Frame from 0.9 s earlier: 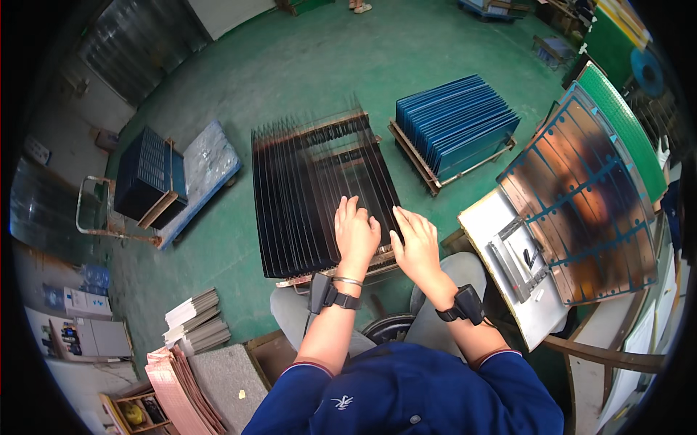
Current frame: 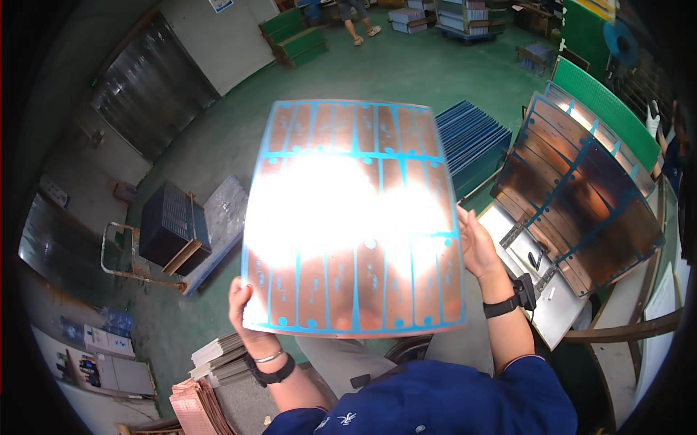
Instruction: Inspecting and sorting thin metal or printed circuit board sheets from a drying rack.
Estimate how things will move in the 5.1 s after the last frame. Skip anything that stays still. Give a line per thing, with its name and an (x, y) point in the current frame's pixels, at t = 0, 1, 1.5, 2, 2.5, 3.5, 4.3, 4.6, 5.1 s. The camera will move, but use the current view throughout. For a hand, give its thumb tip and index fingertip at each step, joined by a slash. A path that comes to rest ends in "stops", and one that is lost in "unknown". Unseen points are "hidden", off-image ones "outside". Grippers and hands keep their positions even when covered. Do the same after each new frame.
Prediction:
copper circuit board sheet with blue pattern: (352, 215) (413, 207) (446, 255) (449, 267) (440, 270) (425, 279) (394, 205) (396, 217) (403, 236)
left hand: (243, 290)/(248, 292) (301, 293)/(302, 285) (312, 295)/(314, 293) (301, 283)/(308, 283) (294, 276)/(302, 273) (248, 302)/(257, 277) (342, 315)/(353, 295) (314, 313)/(320, 296) (305, 320)/(316, 302)
right hand: (469, 213)/(447, 205) (560, 236)/(549, 215) (560, 285)/(550, 267) (555, 292)/(545, 277) (549, 282)/(540, 269) (545, 267)/(547, 263) (487, 273)/(477, 265) (535, 258)/(513, 243) (501, 258)/(483, 244)

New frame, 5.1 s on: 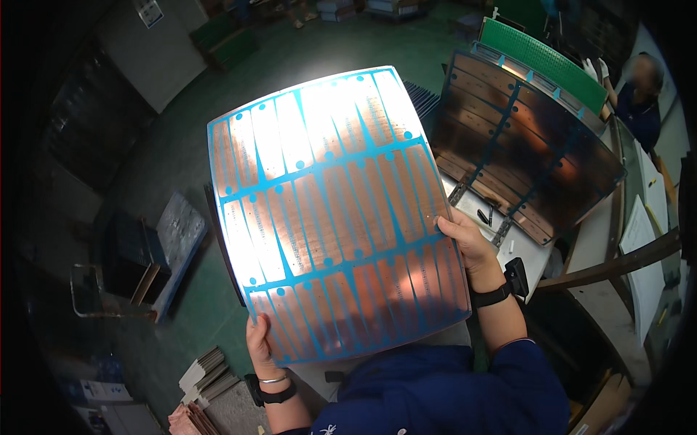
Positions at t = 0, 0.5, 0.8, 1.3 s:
copper circuit board sheet with blue pattern: (333, 212) (305, 174) (327, 207) (346, 233)
left hand: (256, 315)/(265, 297) (282, 307)/(288, 294) (252, 310)/(255, 301) (244, 312)/(250, 306)
right hand: (442, 217)/(422, 208) (392, 238)/(375, 226) (489, 187)/(470, 176) (474, 216)/(461, 201)

